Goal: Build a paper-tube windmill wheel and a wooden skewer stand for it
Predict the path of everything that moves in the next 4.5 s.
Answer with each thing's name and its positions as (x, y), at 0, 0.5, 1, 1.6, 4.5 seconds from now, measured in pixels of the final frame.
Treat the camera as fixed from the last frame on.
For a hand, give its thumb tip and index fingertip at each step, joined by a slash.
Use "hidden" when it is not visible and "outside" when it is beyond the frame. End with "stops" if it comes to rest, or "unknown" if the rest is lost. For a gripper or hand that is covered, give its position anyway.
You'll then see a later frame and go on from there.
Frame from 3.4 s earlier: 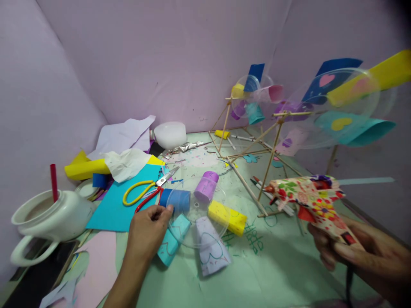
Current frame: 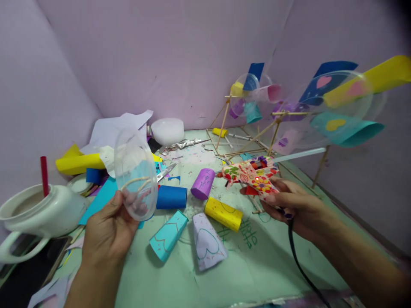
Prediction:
floral-patterned hot glue gun: (254, 176) (232, 171) (228, 172) (228, 173) (238, 224)
clear round plastic lid: (136, 174) (145, 174) (148, 175) (149, 175) hidden
right hand: (261, 196)/(263, 192) (235, 190)/(228, 177) (232, 190)/(224, 182) (233, 191)/(225, 181) (244, 248)/(234, 235)

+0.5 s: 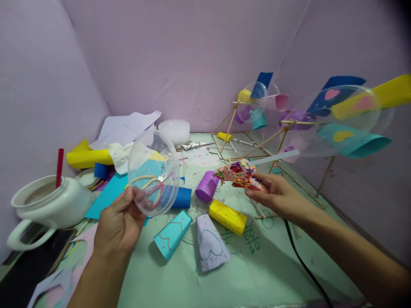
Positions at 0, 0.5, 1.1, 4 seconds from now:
floral-patterned hot glue gun: (240, 175) (235, 175) (235, 176) (245, 226)
right hand: (242, 193)/(235, 180) (238, 193)/(230, 185) (239, 194)/(231, 184) (251, 250)/(240, 237)

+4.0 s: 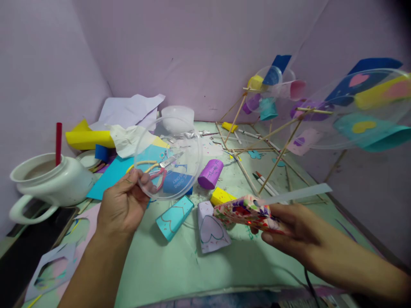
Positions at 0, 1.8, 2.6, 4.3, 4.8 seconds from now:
floral-patterned hot glue gun: (249, 212) (202, 205) (214, 180) (212, 165) (258, 174)
clear round plastic lid: hidden (166, 152) (166, 153) (163, 153) (161, 160)
right hand: (255, 235)/(243, 223) (209, 230)/(194, 219) (215, 205)/(207, 196) (212, 188)/(212, 183) unknown

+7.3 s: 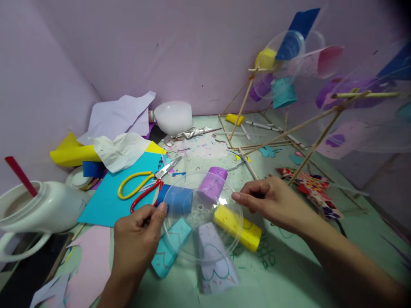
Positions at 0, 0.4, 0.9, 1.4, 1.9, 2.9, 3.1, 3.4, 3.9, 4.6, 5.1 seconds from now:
left hand: (165, 205)/(157, 230) (165, 206)/(157, 229) (165, 203)/(155, 229) (168, 202)/(155, 226) (167, 201)/(154, 226) (167, 203)/(159, 222) (167, 204)/(158, 227) (168, 206)/(159, 229) (169, 207)/(160, 227) (172, 217)/(169, 199) (167, 208)/(165, 203)
right hand: (232, 196)/(245, 212) (230, 195)/(245, 211) (230, 195)/(243, 211) (230, 194)/(243, 209) (230, 196)/(245, 211) (232, 193)/(243, 208) (232, 194)/(244, 209) (231, 195)/(244, 210) (229, 195)/(241, 209) (225, 211)/(213, 184) (229, 191)/(225, 182)

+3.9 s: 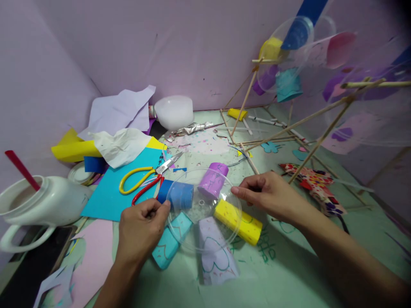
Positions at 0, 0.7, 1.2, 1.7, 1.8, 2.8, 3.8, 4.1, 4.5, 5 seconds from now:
left hand: (169, 202)/(161, 221) (173, 211)/(169, 194) (168, 202)/(165, 198) (170, 202)/(168, 194) (170, 201)/(168, 196) (165, 198)/(166, 194) (187, 222)/(177, 188) (186, 221)/(178, 189) (186, 221)/(177, 189) (178, 216)/(179, 190)
right hand: (230, 190)/(242, 204) (225, 206)/(213, 179) (230, 186)/(227, 177) (228, 188)/(220, 174) (227, 189)/(221, 174) (228, 188)/(234, 190) (228, 187)/(220, 156) (228, 186)/(217, 158) (228, 189)/(215, 162) (228, 190)/(214, 164)

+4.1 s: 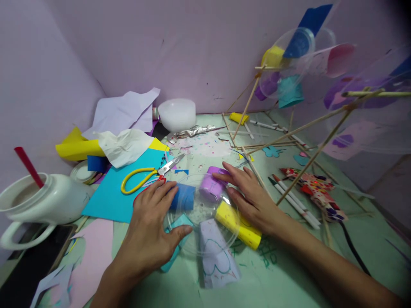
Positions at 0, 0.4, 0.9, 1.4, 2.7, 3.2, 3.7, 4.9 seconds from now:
floral-patterned hot glue gun: (316, 187) (316, 187) (316, 187) (316, 187) (316, 187) (314, 184) (361, 192) (269, 274)
left hand: (188, 222)/(180, 190) (187, 222)/(179, 190) (179, 217)/(181, 191) (179, 217)/(184, 191) (206, 236)/(192, 194) (186, 225)/(189, 193) (189, 263)/(202, 253) (194, 254)/(198, 254)
right hand: (230, 189)/(220, 161) (230, 192)/(218, 165) (230, 193)/(216, 167) (231, 192)/(216, 174) (241, 193)/(232, 168) (317, 194)/(328, 204) (345, 206)/(348, 212) outside/(257, 291)

